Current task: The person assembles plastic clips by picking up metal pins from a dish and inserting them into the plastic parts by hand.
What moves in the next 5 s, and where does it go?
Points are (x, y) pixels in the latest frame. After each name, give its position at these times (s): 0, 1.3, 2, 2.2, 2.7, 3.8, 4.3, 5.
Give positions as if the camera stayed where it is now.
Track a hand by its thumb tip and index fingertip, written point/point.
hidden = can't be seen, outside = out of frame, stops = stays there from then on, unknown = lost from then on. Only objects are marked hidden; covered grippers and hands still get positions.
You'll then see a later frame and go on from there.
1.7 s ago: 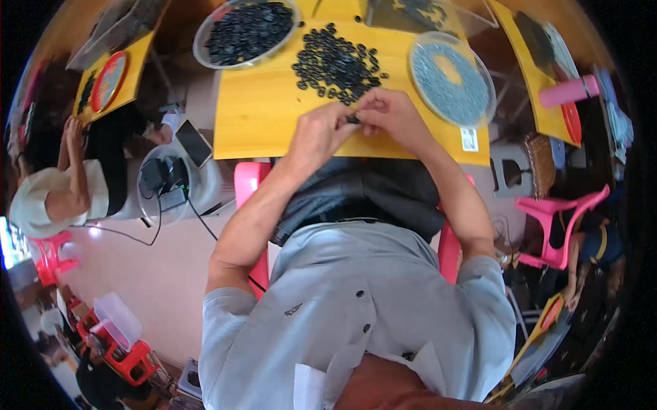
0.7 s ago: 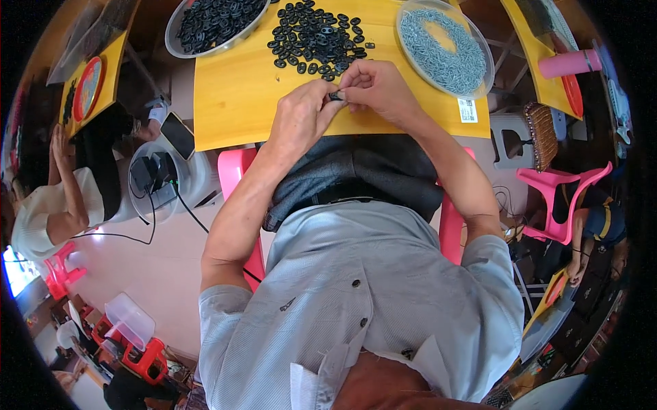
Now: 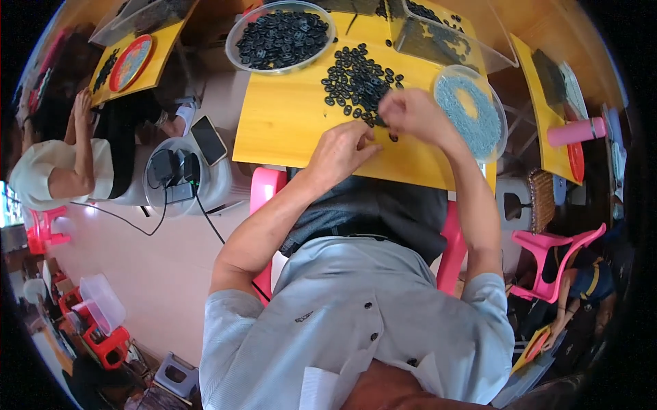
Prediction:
small black plastic clip insert: hidden (388, 127) (375, 133) (375, 134) (372, 132) (371, 128) stops
left hand: (375, 150)/(367, 142) (378, 153)/(382, 140) (370, 136)/(374, 131) (370, 136)/(375, 133) (369, 133)/(374, 129) (371, 134)/(373, 124) (370, 137)/(372, 127) (369, 131)/(370, 122)
right hand: (385, 113)/(384, 112) (395, 129)/(396, 121) (380, 139)/(382, 133) (382, 139)/(383, 133) (481, 108)/(479, 104) (400, 129)/(401, 127) (389, 134)/(391, 131) (382, 132)/(377, 127)

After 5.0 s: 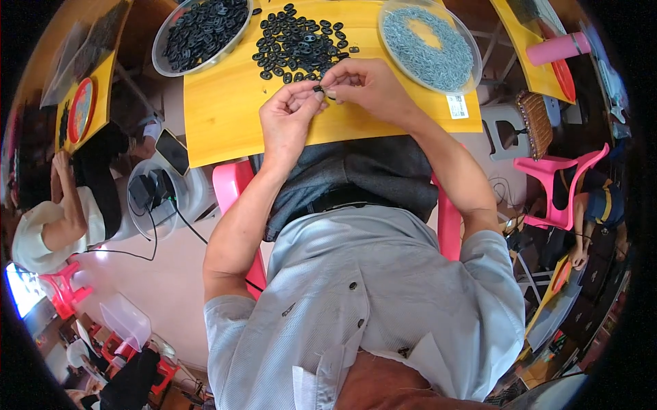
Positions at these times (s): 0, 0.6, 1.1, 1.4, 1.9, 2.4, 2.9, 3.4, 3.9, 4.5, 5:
small black plastic clip insert: (317, 89) (318, 90) (303, 83) (306, 83) (315, 86) (315, 87) (318, 86) (317, 86) (329, 99) (329, 107) (337, 98)
black oval plastic clip frame: (335, 96) (335, 96) (335, 96) (333, 95) (333, 79) (326, 84) (323, 84) (318, 85) (328, 99) (320, 109) (325, 100)
left hand: (318, 94)/(317, 84) (318, 96)/(318, 87) (307, 88)/(305, 80) (308, 89)/(305, 79) (315, 92)/(314, 82) (314, 94)/(313, 84) (316, 91)/(316, 83) (316, 91)/(314, 84) (332, 109)/(327, 89) (331, 115)/(326, 100) (335, 111)/(328, 96)
right hand: (332, 91)/(326, 87) (329, 89)/(329, 86) (345, 77)/(344, 72) (338, 97)/(340, 88) (339, 78)/(334, 75) (334, 82)/(329, 79) (331, 81)/(327, 79) (327, 85)/(324, 80) (333, 91)/(335, 86) (333, 101)/(337, 98) (343, 94)/(342, 90)

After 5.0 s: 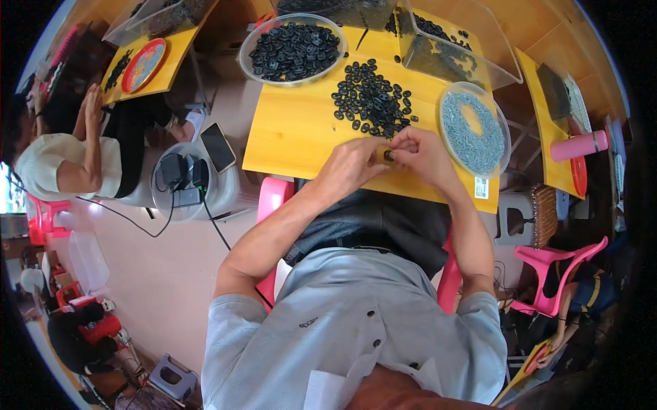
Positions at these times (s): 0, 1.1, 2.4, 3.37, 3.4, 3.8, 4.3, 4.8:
small black plastic clip insert: hidden (389, 137) (369, 136) (379, 139) stops
small metal pin: hidden hidden hidden hidden hidden (414, 120) (381, 135) (380, 137)
left hand: (385, 165)/(384, 151) (371, 147)/(370, 135) (369, 144)/(371, 134) (376, 143)/(377, 135) (376, 143)/(377, 136) (372, 142)/(373, 132) (374, 144)/(375, 135) (375, 145)/(375, 138)
right hand: (395, 153)/(395, 149) (391, 139)/(390, 130) (449, 107)/(450, 103) (481, 119)/(481, 118) (481, 119)/(481, 118) (426, 126)/(422, 118) (388, 142)/(386, 132) (386, 142)/(386, 134)

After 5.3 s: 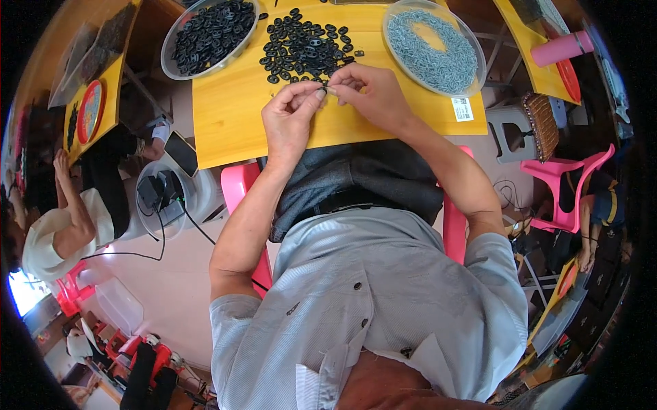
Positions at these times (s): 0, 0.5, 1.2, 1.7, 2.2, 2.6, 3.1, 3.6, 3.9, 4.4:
small black plastic clip insert: (323, 89) (322, 88) (321, 88) (287, 75) (302, 80) (311, 84) (320, 87) (323, 87) stops
black oval plastic clip frame: hidden hidden hidden (319, 93) (326, 96) (327, 96) (332, 86) stops
left hand: (319, 93)/(320, 86) (319, 92)/(318, 83) (317, 91)/(315, 84) (285, 78)/(283, 74) (300, 84)/(300, 79) (309, 88)/(308, 80) (316, 90)/(316, 83) (319, 92)/(320, 85) stops

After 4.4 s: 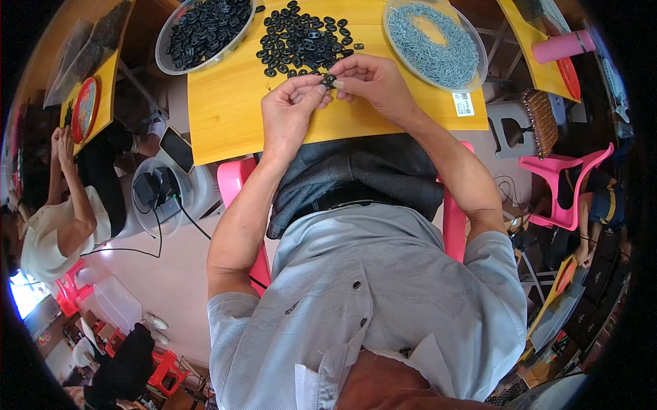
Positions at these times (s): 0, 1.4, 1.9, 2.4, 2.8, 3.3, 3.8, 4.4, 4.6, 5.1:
small black plastic clip insert: (326, 82) (333, 97) (334, 106) (348, 97) hidden hidden hidden hidden hidden hidden
black oval plastic clip frame: (330, 80) (333, 97) (334, 106) (348, 97) hidden hidden hidden hidden hidden hidden
small black plastic clip insert: hidden hidden hidden hidden (342, 76) (343, 76) (328, 84) (319, 88) stops
left hand: (322, 87)/(322, 80) (336, 109)/(333, 88) (337, 113)/(330, 100) (340, 111)/(332, 98) (339, 112)/(328, 109) (339, 111)/(329, 107) (325, 91)/(326, 84) (315, 92)/(315, 88) (317, 93)/(316, 88) (320, 94)/(319, 87)
right hand: (338, 82)/(332, 74) (338, 92)/(341, 86) (340, 101)/(342, 96) (352, 92)/(351, 90) (299, 14)/(297, 11) (352, 77)/(351, 69) (336, 84)/(335, 78) (432, 24)/(435, 23) (433, 23)/(438, 24) (424, 26)/(427, 26)

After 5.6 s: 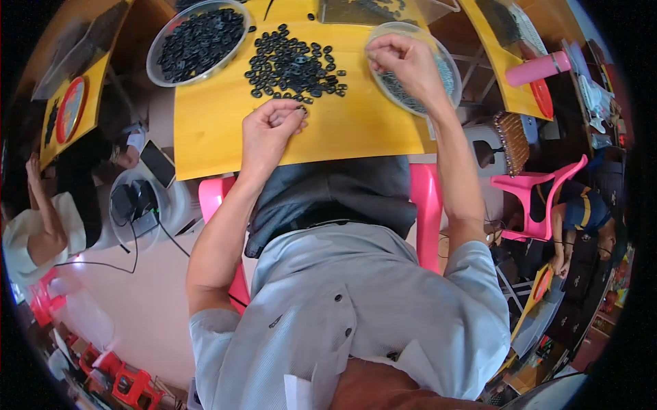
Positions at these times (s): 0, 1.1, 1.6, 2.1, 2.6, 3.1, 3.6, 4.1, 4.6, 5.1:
small black plastic clip insert: (302, 108) (301, 109) (304, 112) (278, 95) (277, 95) (286, 99) (289, 102) (289, 100) (292, 103) (295, 104)
black oval plastic clip frame: hidden hidden hidden (310, 100) (296, 103) (305, 92) (300, 95) (296, 99) stops
small metal pin: (366, 51) (305, 106) (307, 111) hidden hidden hidden hidden hidden hidden hidden
left hand: (300, 112)/(300, 106) (299, 112)/(299, 106) (301, 115)/(300, 111) (277, 100)/(276, 93) (279, 101)/(276, 92) (286, 107)/(285, 97) (288, 108)/(288, 98) (289, 107)/(288, 99) stops
right hand: (375, 53)/(371, 52) (311, 106)/(309, 104) (311, 110)/(312, 112) (317, 90)/(314, 84) (301, 99)/(302, 94) (312, 91)/(303, 85) (310, 95)/(302, 91) (304, 101)/(299, 95) stops

